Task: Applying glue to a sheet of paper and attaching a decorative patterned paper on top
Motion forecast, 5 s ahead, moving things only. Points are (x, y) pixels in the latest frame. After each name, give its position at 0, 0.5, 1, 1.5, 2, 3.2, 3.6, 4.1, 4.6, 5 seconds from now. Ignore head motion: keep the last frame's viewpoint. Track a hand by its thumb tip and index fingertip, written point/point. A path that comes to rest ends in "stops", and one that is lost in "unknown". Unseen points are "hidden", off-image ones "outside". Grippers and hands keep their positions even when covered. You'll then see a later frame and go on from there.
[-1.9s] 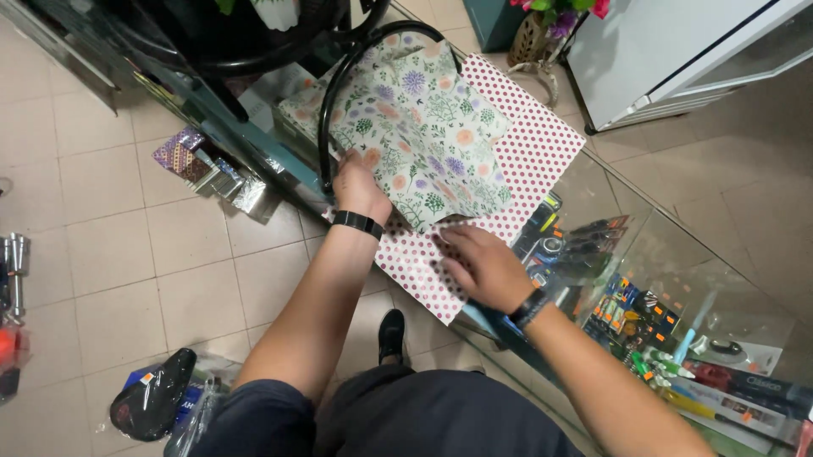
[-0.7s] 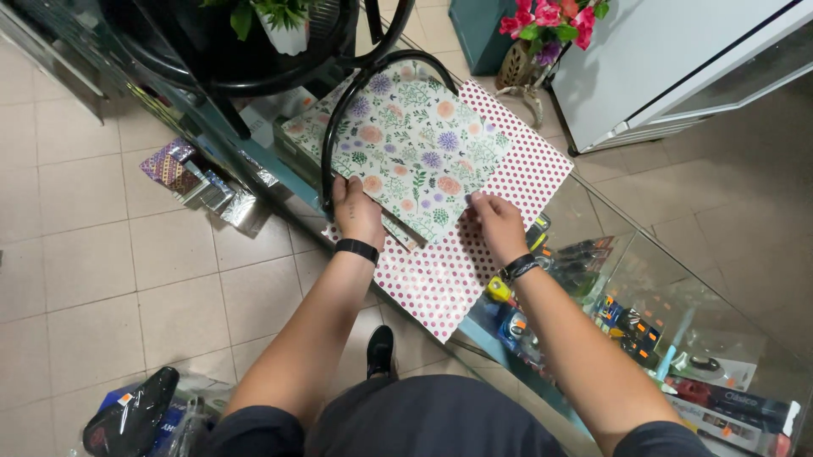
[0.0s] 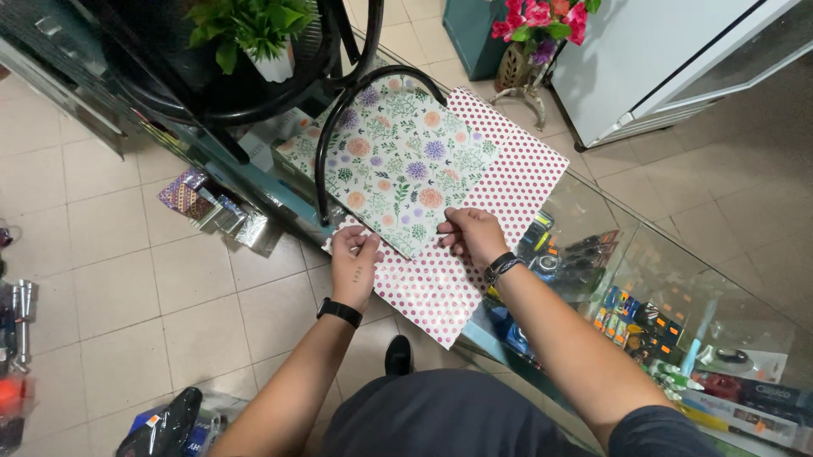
left hand: (376, 235)/(360, 230) (380, 233)/(369, 230) (403, 242)/(390, 238) (445, 262)/(433, 246) (650, 425)/(657, 414) outside outside outside outside outside
right hand: (445, 213)/(446, 221) (446, 221)/(442, 228) (452, 270)/(444, 257) (563, 380)/(548, 367) outside outside outside outside outside outside

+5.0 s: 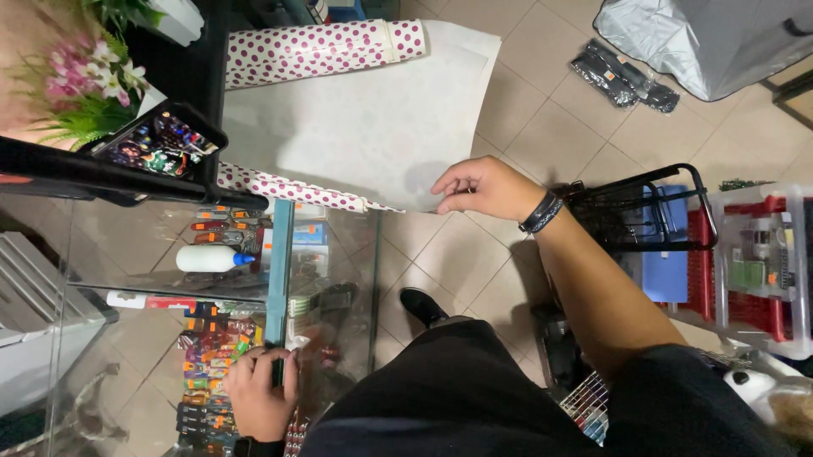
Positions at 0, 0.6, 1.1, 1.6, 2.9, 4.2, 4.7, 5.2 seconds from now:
right hand: (441, 211)/(433, 193) (441, 205)/(433, 187) (436, 208)/(417, 196) (433, 201)/(425, 179) (464, 195)/(475, 193) (461, 191)/(467, 189) (463, 183)/(475, 176) (459, 194)/(467, 188)

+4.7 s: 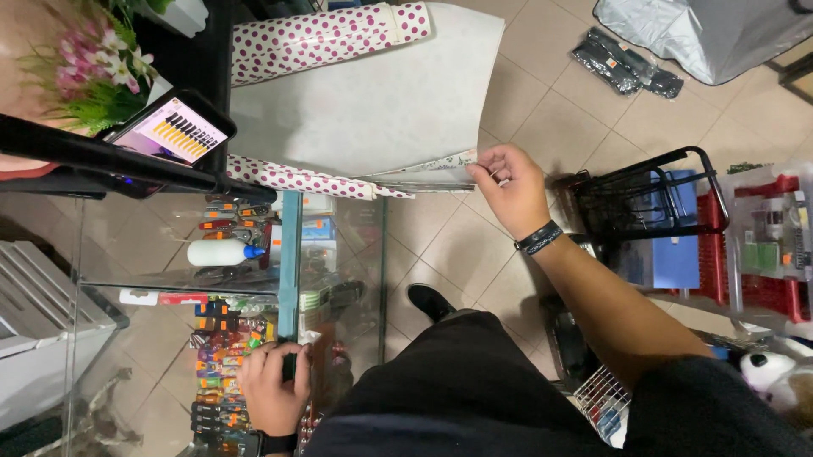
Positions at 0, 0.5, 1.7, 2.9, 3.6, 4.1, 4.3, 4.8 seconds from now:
floral paper sheet with white back: hidden hidden (455, 183) (471, 143) (462, 164) (533, 108) (554, 114) (521, 120)
left hand: (305, 351)/(299, 350) (305, 351)/(300, 350) (305, 351)/(301, 350) (428, 152)/(403, 121) (398, 171)/(397, 164) (371, 173)/(373, 168) (368, 171)/(368, 166) (392, 177)/(380, 166)
right hand: (471, 167)/(483, 160) (468, 178)/(475, 171) (487, 176)/(485, 181) (489, 171)/(488, 179) (503, 165)/(487, 158) (594, 143)/(575, 133) (626, 138)/(611, 121) (564, 155)/(574, 157)

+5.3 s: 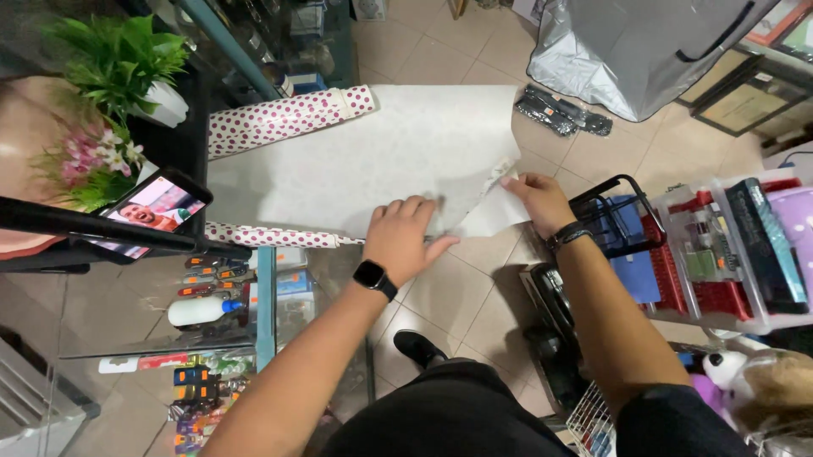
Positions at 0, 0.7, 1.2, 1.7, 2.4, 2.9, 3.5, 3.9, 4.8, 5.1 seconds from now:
floral paper sheet with white back: (476, 178) (524, 158) (655, 204) (558, 260) outside outside outside outside outside outside
left hand: (453, 243)/(433, 205) (438, 224)/(439, 223) (447, 239)/(433, 225) (429, 362)/(421, 343) outside outside outside outside outside/(215, 442) outside
right hand: (504, 182)/(510, 190) (554, 178)/(564, 187) (742, 280)/(765, 286) (544, 319)/(546, 317) outside unknown

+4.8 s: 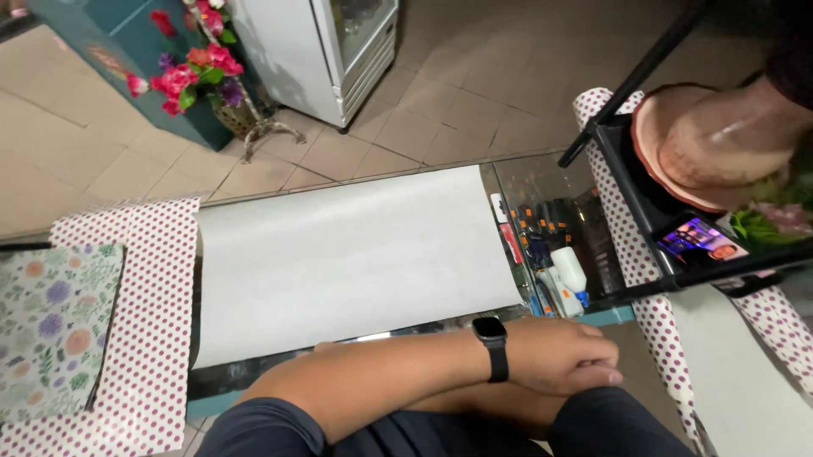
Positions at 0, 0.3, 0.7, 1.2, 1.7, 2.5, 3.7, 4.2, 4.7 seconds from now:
white glue bottle with blue cap: (569, 272) (569, 272) (569, 272) (567, 270) (558, 247) (500, 149) (502, 177) (514, 210) (525, 241)
left hand: (613, 383)/(597, 376) (628, 420)/(583, 403) outside/(561, 433) (464, 265)/(463, 231) (484, 268)/(471, 226) (485, 243)/(475, 182) (488, 246)/(471, 181) stops
right hand: (409, 316)/(415, 301) (407, 335)/(410, 316) (406, 348)/(403, 324) (580, 282)/(578, 271) (546, 237)/(556, 241) (486, 144)/(491, 145) (487, 174)/(494, 175) (499, 206)/(506, 210) (510, 241)/(515, 237)

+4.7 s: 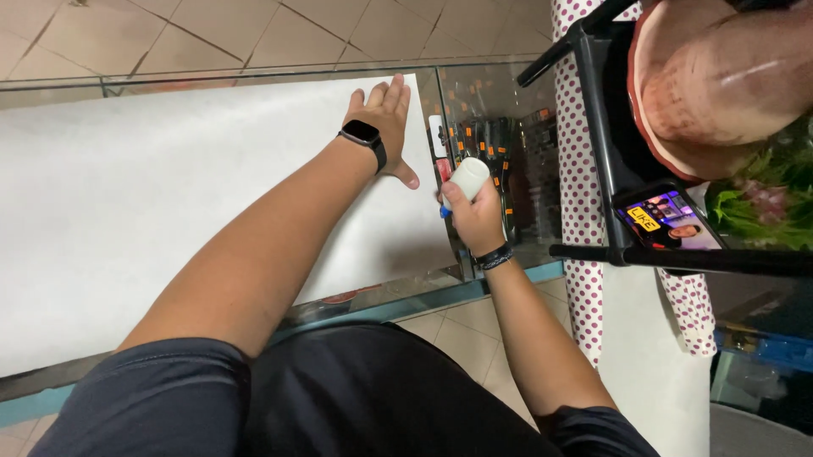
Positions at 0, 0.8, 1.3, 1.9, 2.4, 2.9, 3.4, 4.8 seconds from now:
floral paper sheet with white back: (203, 216) (203, 216) (214, 214) (291, 179) stops
white glue bottle with blue cap: (466, 182) (517, 224) (530, 186) (410, 212) (36, 341) outside outside outside
left hand: (419, 193)/(406, 87) (419, 188)/(399, 113) (300, 313)/(294, 299) (351, 292)/(345, 271) (88, 321)/(83, 291) (82, 327)/(82, 289) (80, 320)/(83, 288) (84, 328)/(87, 283)
right hand: (448, 185)/(455, 178) (517, 207)/(493, 212) (548, 168)/(514, 168) (438, 191)/(421, 178) (175, 278)/(178, 260) (62, 329)/(80, 302) (25, 348)/(48, 311) (134, 327)/(155, 304)

